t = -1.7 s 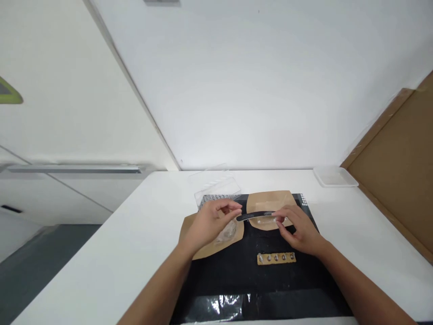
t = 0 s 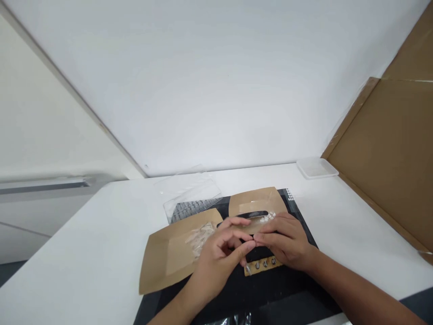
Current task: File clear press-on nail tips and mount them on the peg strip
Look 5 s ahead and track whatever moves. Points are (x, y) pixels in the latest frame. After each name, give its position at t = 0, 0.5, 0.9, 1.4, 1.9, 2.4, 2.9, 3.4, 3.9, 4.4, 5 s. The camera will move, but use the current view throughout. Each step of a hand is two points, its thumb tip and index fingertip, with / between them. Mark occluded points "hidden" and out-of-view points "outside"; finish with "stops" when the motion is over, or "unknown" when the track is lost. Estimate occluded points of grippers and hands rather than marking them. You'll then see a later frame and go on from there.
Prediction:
black curved nail file: (244, 216) (246, 216) (247, 214) (246, 208) (254, 215) (258, 218) (253, 217) (250, 216) stops
clear press-on nail tip: (254, 237) (262, 215) (261, 215) (262, 212) (264, 212) (266, 211) (257, 217) (254, 215) (255, 214) (255, 213) (252, 209)
left hand: (253, 240)/(251, 242) (238, 225)/(234, 219) (246, 218)/(238, 215) (244, 213)/(243, 217) (253, 220)/(256, 207) (256, 222)/(262, 229) (253, 223)/(255, 238) (251, 221)/(251, 240) stops
right hand: (261, 238)/(258, 240) (265, 215)/(263, 216) (264, 215)/(264, 218) (266, 213)/(265, 215) (268, 214)/(267, 217) (269, 213)/(271, 219) (260, 216)/(266, 224) (258, 213)/(264, 223) (258, 210)/(265, 219) stops

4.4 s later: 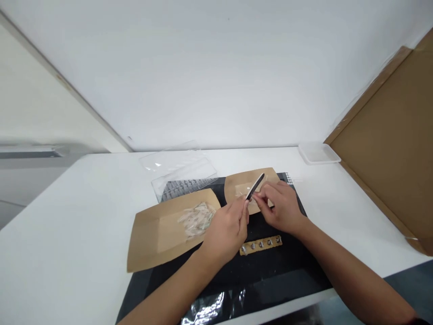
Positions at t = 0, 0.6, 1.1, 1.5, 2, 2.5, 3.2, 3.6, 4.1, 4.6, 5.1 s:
black curved nail file: (248, 198) (246, 195) (246, 195) (248, 195) (248, 195) (247, 196) (246, 195) (245, 197) (244, 195) (220, 187) (198, 193)
clear press-on nail tip: (253, 195) (251, 191) (251, 192) (255, 189) (254, 191) (251, 196) (253, 187) (251, 195) (249, 195) (251, 200) (250, 206)
left hand: (248, 202)/(247, 220) (249, 201)/(247, 220) (248, 201)/(246, 221) (248, 201)/(247, 220) (246, 205)/(250, 197) (242, 207)/(248, 197) (244, 204)/(247, 196) (245, 204)/(249, 200) (245, 203)/(248, 199) (224, 190)/(219, 179) (196, 201)/(198, 199)
right hand: (257, 192)/(263, 201) (255, 193)/(261, 202) (254, 194)/(261, 203) (257, 191)/(263, 201) (257, 192)/(264, 202) (253, 195)/(261, 205) (257, 190)/(261, 200) (255, 192)/(262, 203) (252, 195)/(259, 205) (255, 199)/(257, 200) (253, 206)/(256, 206)

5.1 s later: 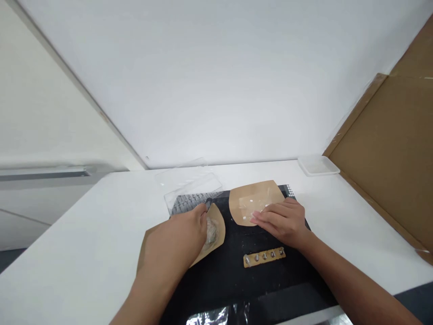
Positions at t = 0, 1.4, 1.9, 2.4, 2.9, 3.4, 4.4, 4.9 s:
black curved nail file: (206, 206) (201, 231) stops
kraft paper tray with heap of nail tips: (183, 239) (176, 254) stops
clear press-on nail tip: (252, 217) (265, 222) (265, 223) (262, 223) (260, 251) (256, 256) stops
left hand: (204, 214)/(205, 212) (265, 222)/(268, 219) (263, 222)/(261, 215) (264, 225)/(252, 212) (244, 212)/(238, 219) (234, 215)/(242, 207) (234, 215)/(246, 201) (242, 216)/(250, 206)
right hand: (255, 217)/(258, 217) (265, 224)/(272, 228) (262, 225)/(275, 224) (261, 236)/(261, 222) (258, 269)/(266, 249) (257, 274)/(263, 255) stops

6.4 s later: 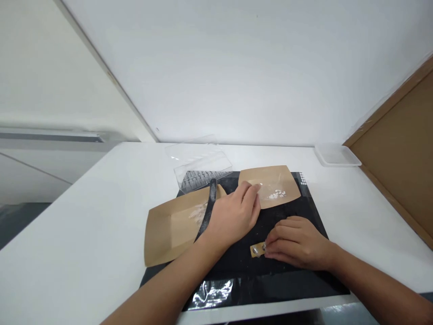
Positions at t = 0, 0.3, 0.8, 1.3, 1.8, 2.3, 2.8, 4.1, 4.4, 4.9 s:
black curved nail file: (210, 209) (210, 209) (210, 209) (210, 209) (210, 209) (210, 209) (210, 209) (210, 209) (210, 209) (213, 195)
clear press-on nail tip: hidden hidden hidden hidden hidden hidden hidden (267, 196) (272, 195) (282, 189)
left hand: (256, 195)/(259, 188) (256, 196)/(258, 183) (256, 197)/(259, 183) (256, 196)/(258, 184) (257, 195)/(259, 184) (255, 195)/(257, 183) (181, 206)/(175, 217) (273, 197)/(268, 203) (274, 197)/(276, 198) (241, 191)/(234, 182)
right hand: (268, 255)/(271, 252) (268, 254)/(268, 251) (268, 253)/(270, 254) (268, 251)/(273, 257) (268, 250)/(272, 257) (269, 249)/(271, 260) (270, 250)/(269, 255) (282, 212)/(277, 201) (274, 198)/(270, 192) (285, 188)/(284, 188)

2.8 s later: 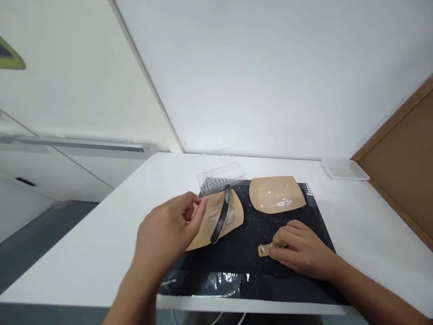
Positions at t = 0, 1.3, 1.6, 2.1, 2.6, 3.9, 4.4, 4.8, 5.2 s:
black curved nail file: (223, 215) (223, 215) (223, 215) (228, 199) (232, 187) (282, 204) (275, 200) stops
clear press-on nail tip: hidden (274, 198) (278, 199) (287, 195) (286, 194) (291, 199) (281, 199) (276, 196) (276, 194)
left hand: (205, 202)/(198, 212) (278, 199)/(274, 205) (279, 200)/(282, 202) (252, 194)/(246, 187) (237, 197)/(225, 202) (278, 210)/(276, 234) (277, 205)/(279, 218) (274, 205)/(274, 222) (275, 210)/(274, 227)
right hand: (275, 249)/(275, 253) (286, 213)/(282, 204) (279, 200)/(276, 196) (289, 194)/(289, 194) (291, 198)/(287, 195) (292, 203)/(289, 203) (285, 202)/(281, 202) (279, 197)/(280, 204) (281, 192)/(285, 202)

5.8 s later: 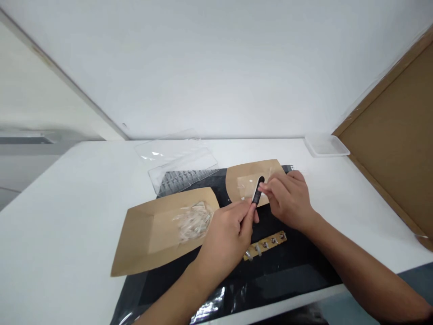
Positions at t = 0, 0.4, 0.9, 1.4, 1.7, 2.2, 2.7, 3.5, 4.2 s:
clear press-on nail tip: (260, 187) (254, 199) (253, 196) (254, 190) (254, 193) (255, 195) (258, 205) (256, 197) (266, 200)
left hand: (253, 206)/(254, 225) (252, 208)/(253, 228) (251, 206)/(251, 226) (250, 207)/(251, 228) (251, 209)/(252, 230) (252, 209)/(252, 230) (255, 212)/(253, 234) (254, 210)/(252, 233) (253, 208)/(256, 219)
right hand: (261, 189)/(268, 200) (258, 193)/(264, 205) (258, 193)/(265, 204) (259, 190)/(266, 200) (261, 192)/(265, 202) (260, 193)/(265, 204) (261, 200)/(266, 208) (262, 198)/(266, 207) (266, 199)/(266, 202)

